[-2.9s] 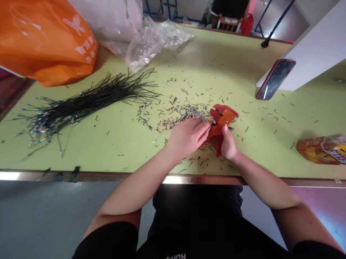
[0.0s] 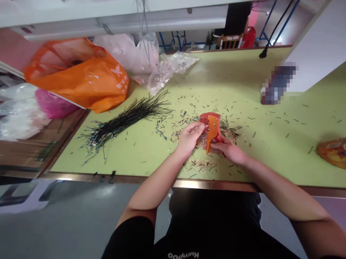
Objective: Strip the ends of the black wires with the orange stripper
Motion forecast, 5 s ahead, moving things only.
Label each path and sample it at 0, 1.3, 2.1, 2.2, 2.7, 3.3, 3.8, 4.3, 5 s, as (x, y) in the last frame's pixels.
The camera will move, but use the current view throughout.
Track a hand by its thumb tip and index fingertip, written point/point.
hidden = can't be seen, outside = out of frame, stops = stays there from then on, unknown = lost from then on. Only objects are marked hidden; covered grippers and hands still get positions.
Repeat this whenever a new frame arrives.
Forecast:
orange wire stripper: (212, 127) (216, 131) (216, 130) (216, 130) (218, 130) (219, 127) (218, 130) (219, 129) (217, 131)
short black wire: (206, 125) (202, 123) (201, 123) (201, 123) (203, 122) (205, 123) (198, 120) (201, 122) (202, 124)
left hand: (203, 124)/(204, 126) (199, 124)/(201, 124) (197, 125)/(200, 125) (196, 126)/(201, 126) (199, 126)/(202, 125) (200, 129)/(205, 129) (195, 122)/(198, 123) (197, 124)/(201, 125) (198, 126)/(201, 127)
right hand: (210, 145)/(207, 141) (215, 146)/(211, 148) (214, 140)/(214, 150) (214, 138)/(215, 151) (219, 141)/(213, 150) (221, 137)/(212, 144) (228, 132)/(214, 146) (232, 131)/(211, 144) (220, 136)/(214, 150)

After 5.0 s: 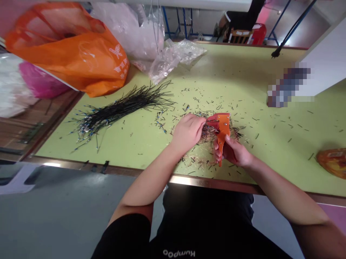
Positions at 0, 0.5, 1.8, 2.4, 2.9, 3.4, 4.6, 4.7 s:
orange wire stripper: (222, 129) (223, 128) (226, 127) (225, 126) (225, 125) (228, 125) (224, 129) (225, 128)
short black wire: (207, 120) (206, 120) (217, 129) (217, 129) (217, 128) (211, 118) (208, 122) (207, 121)
left hand: (203, 122)/(205, 123) (201, 124)/(203, 126) (212, 130)/(215, 132) (215, 131)/(214, 137) (215, 131)/(214, 137) (203, 122)/(209, 120) (203, 121)/(205, 123) (204, 122)/(206, 123)
right hand: (226, 135)/(216, 149) (220, 136)/(220, 150) (227, 137)/(214, 137) unknown

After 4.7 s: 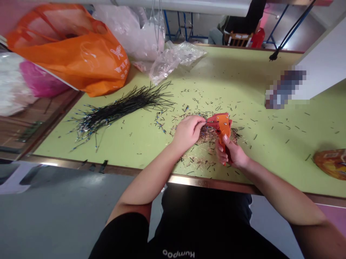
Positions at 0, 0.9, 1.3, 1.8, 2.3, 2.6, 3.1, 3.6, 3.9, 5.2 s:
orange wire stripper: (223, 129) (229, 126) (231, 128) (233, 126) (233, 127) (232, 126) (232, 124) (240, 122) (241, 121) (245, 120)
short black wire: (207, 122) (208, 120) (217, 129) (222, 131) (223, 132) (222, 132) (211, 124) (185, 105) hidden hidden
left hand: (203, 122)/(205, 123) (204, 123)/(207, 122) (212, 131)/(217, 132) (217, 136)/(222, 137) (217, 137)/(221, 138) (217, 138)/(220, 139) (210, 126)/(210, 129) (184, 107)/(185, 105) (171, 106)/(173, 105) unknown
right hand: (224, 134)/(222, 151) (230, 139)/(214, 139) (231, 138)/(215, 138) (233, 137)/(219, 136) (231, 136)/(215, 136) (230, 137)/(218, 144) (234, 129)/(218, 137) (240, 128)/(222, 133) (237, 126)/(223, 130) (244, 122)/(227, 127)

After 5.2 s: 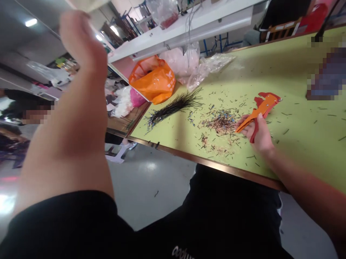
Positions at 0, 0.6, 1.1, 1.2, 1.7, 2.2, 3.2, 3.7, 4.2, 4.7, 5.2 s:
orange wire stripper: (262, 110) (267, 104) (247, 112) (246, 115) (240, 119) (242, 119) (299, 100) (249, 115) (248, 114) (250, 115) (251, 114)
black wire with blue tip: hidden (220, 106) (204, 119) (202, 120) (206, 119) (206, 119) (205, 122) (204, 123) (206, 125) stops
right hand: (260, 112)/(245, 118) (269, 106)/(249, 115) (254, 113)/(239, 124) (253, 114)/(237, 127) (248, 119)/(235, 134) (247, 120)/(237, 137) (286, 106)/(276, 118) (245, 122)/(236, 128) (246, 119)/(237, 129) (250, 119)/(236, 130) (251, 119)/(239, 131)

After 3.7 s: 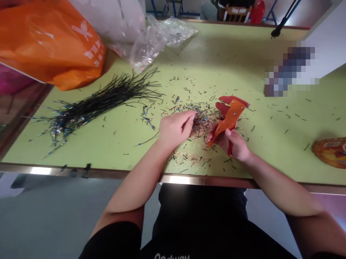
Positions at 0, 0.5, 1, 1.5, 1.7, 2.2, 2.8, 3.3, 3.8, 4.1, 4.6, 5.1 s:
orange wire stripper: (230, 117) (229, 116) (231, 117) (232, 116) (231, 116) (230, 115) (221, 123) (219, 126) (222, 124) (223, 125) (225, 120) (222, 124)
black wire with blue tip: (170, 127) (174, 132) (178, 132) (178, 133) (177, 133) (175, 134) (173, 131) (172, 132) (172, 130) stops
left hand: (192, 117)/(196, 116) (201, 126)/(206, 125) (204, 131)/(211, 131) (204, 134)/(214, 131) (205, 134)/(215, 131) (203, 130)/(211, 129) (192, 116)/(197, 118) (191, 115)/(196, 115) (192, 115)/(197, 115) (192, 116)/(198, 116) (191, 113)/(197, 115) (194, 115)/(198, 116)
right hand: (227, 128)/(214, 132) (229, 125)/(215, 134) (233, 124)/(213, 134) (234, 124)/(216, 135) (232, 125)/(216, 136) (228, 122)/(219, 137) (234, 122)/(214, 143) (236, 125)/(213, 144) (236, 126)/(215, 145) (231, 127)/(220, 146) (241, 119)/(217, 136) (233, 125)/(218, 144)

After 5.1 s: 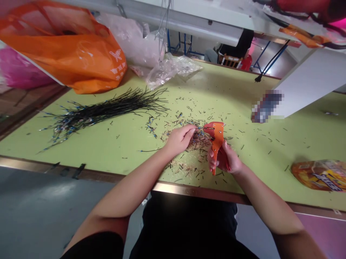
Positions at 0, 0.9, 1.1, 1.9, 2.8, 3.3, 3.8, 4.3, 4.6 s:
orange wire stripper: (217, 139) (279, 128) (256, 125) (220, 135) (222, 135) (222, 135) (217, 137) (214, 142) (210, 143)
black wire with blue tip: (175, 142) (150, 120) (156, 126) (176, 147) (176, 149) (176, 149) (172, 143) (176, 146) (174, 145)
left hand: (194, 130)/(197, 131) (158, 107)/(172, 115) unknown
right hand: (225, 141)/(212, 156) (262, 132)/(260, 140) (249, 127)/(245, 130) (221, 142)/(206, 148) (224, 143)/(210, 151) (220, 143)/(212, 153) (228, 138)/(210, 153) (223, 143)/(207, 160) (213, 146)/(206, 160)

